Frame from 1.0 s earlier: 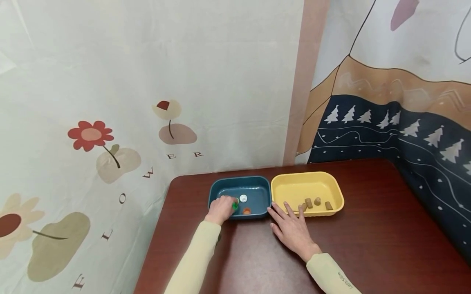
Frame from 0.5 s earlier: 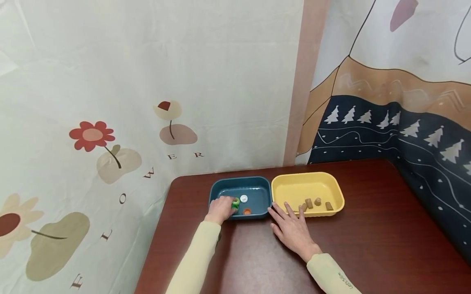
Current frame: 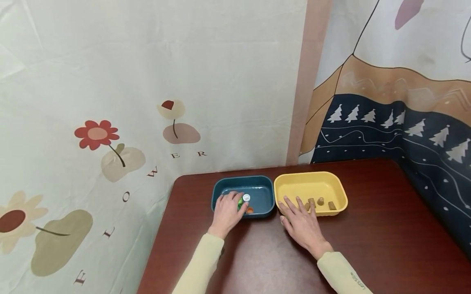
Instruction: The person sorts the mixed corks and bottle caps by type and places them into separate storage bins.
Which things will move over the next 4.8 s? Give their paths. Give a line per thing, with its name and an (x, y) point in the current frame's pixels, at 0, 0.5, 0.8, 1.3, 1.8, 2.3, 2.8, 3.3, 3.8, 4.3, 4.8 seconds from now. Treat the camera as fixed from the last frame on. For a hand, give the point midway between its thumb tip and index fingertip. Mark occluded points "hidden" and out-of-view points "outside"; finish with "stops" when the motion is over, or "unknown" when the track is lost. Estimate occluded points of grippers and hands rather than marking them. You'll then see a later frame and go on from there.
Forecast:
green bottle cap: hidden (285, 221) (285, 221) (285, 221) (285, 221) (285, 221) (285, 220) (284, 225) (286, 234) (278, 234) (262, 225)
left hand: (239, 200) (263, 216) (272, 224) (278, 230) (286, 234) (286, 232) (285, 229) (283, 231) (280, 234) (273, 236) (257, 227)
right hand: (274, 211) (293, 210) (296, 210) (298, 209) (299, 208) (304, 210) unknown

